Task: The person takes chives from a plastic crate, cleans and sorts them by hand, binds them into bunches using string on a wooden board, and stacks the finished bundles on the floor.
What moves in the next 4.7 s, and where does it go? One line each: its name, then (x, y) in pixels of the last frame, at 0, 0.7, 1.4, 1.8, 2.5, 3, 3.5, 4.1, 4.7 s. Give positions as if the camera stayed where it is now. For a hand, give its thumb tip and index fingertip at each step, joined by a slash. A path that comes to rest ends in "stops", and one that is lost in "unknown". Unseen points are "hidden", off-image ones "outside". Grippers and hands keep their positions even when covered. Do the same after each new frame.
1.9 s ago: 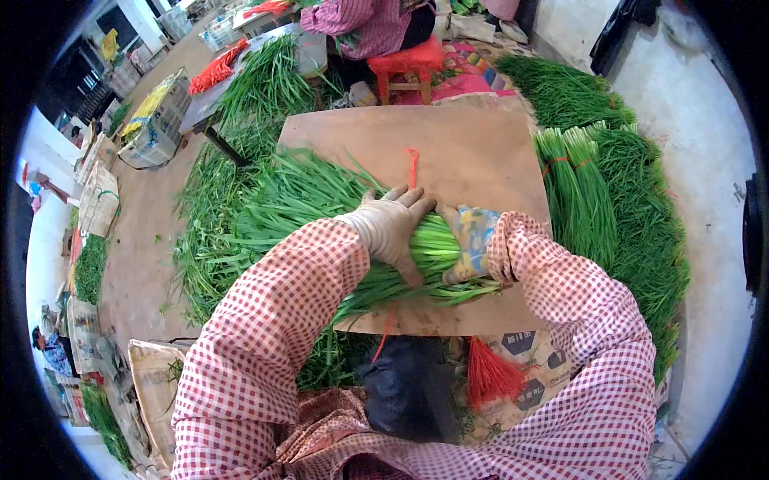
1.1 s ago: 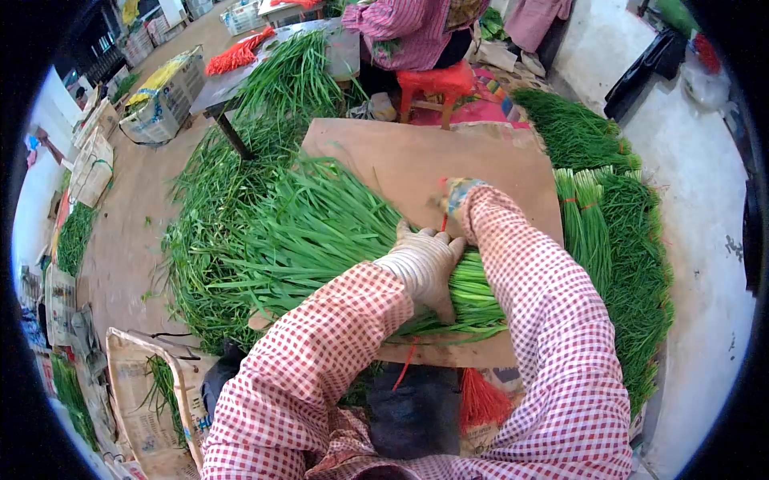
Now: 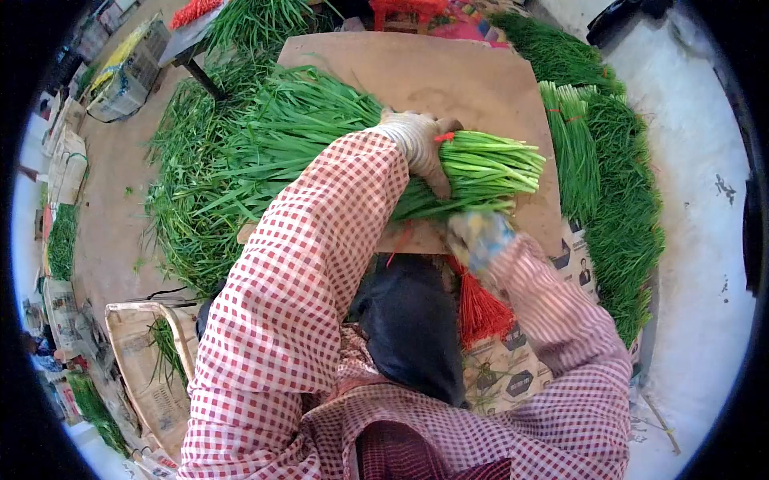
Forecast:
bunch of green chives: (361, 138) (362, 137) (351, 146) (347, 147) (349, 145) (349, 148) (345, 147) (361, 149) (344, 133)
red tying string: (445, 139) (442, 137) (460, 165) (461, 164) (461, 166) (462, 169) (452, 163) (454, 176) (452, 175)
right hand: (447, 233)/(451, 220) (424, 254)/(419, 233) (464, 127)/(465, 119) (459, 131)/(458, 124) (458, 124)/(462, 119) (459, 123)/(461, 125) (471, 120)/(468, 125) (463, 190)/(469, 190) (504, 169)/(498, 172)

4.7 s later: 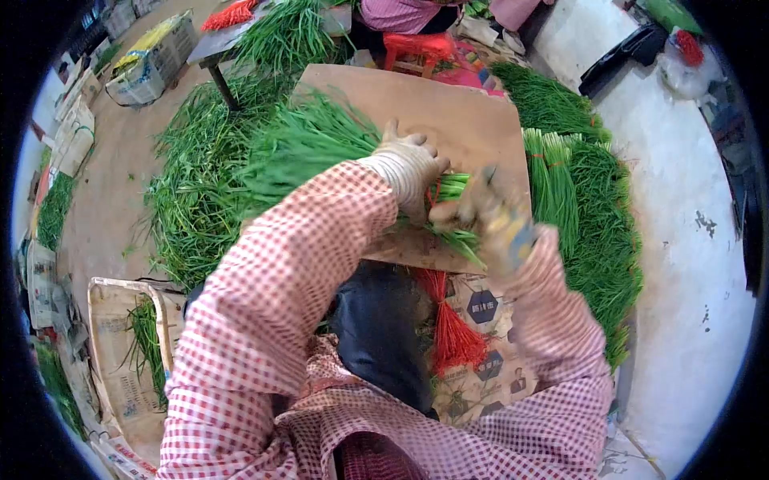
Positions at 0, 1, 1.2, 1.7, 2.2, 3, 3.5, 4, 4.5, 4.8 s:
bunch of green chives: (348, 156) (396, 186) (411, 187) (481, 91) (357, 163) (338, 176) (331, 169) (341, 172) (324, 160) (328, 162)
red tying string: (431, 199) (399, 236) (405, 238) (411, 139) (409, 167) (405, 212) (390, 206) hidden hidden hidden
left hand: (414, 221)/(438, 163) (442, 266)/(412, 246) (439, 299)/(391, 253) (443, 201)/(414, 114) (450, 243)/(457, 218) (405, 218)/(431, 152) (407, 215)/(434, 158) (442, 226)/(473, 176) (394, 219)/(422, 150) (405, 216)/(424, 146)
right hand: (468, 190)/(464, 193) (409, 225)/(424, 223) (417, 241)/(419, 227) (464, 163)/(455, 126) (405, 185)/(401, 139) (433, 243)/(432, 244) (404, 262)/(404, 253) (395, 273)/(391, 243) (457, 188)/(436, 190) (429, 189)/(416, 197)

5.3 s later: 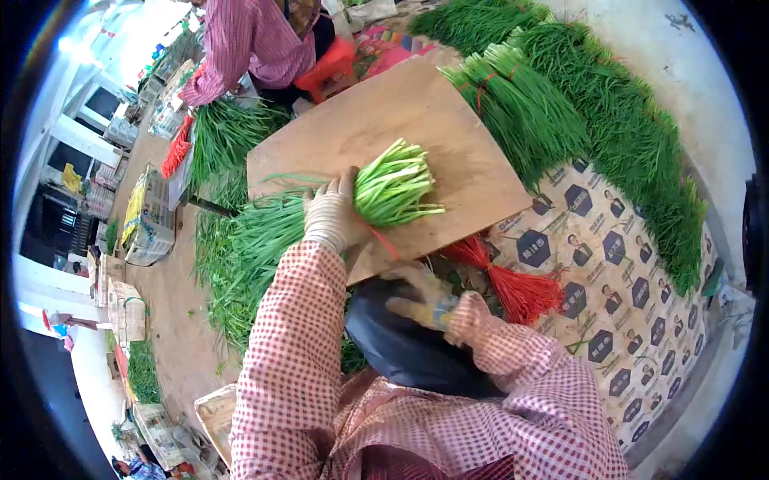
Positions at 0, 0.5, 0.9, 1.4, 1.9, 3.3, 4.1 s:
bunch of green chives: (308, 218) (359, 138) (509, 232) (478, 343) (564, 320) (534, 144) (534, 144)
red tying string: (375, 235) (368, 147) (495, 226) (450, 333) (572, 285) (526, 116) hidden
left hand: (371, 225)/(350, 168) (373, 147)/(369, 86) (471, 290)/(341, 121) (431, 253)/(437, 245) (450, 175)/(450, 177) (454, 213)/(450, 204) (482, 225)/(471, 199)
right hand: (395, 295)/(394, 279) (458, 245)/(490, 115) (556, 318)/(532, 229) (520, 412)/(517, 337) (567, 374)/(585, 331) (524, 356)/(527, 355) (559, 307)/(559, 307)

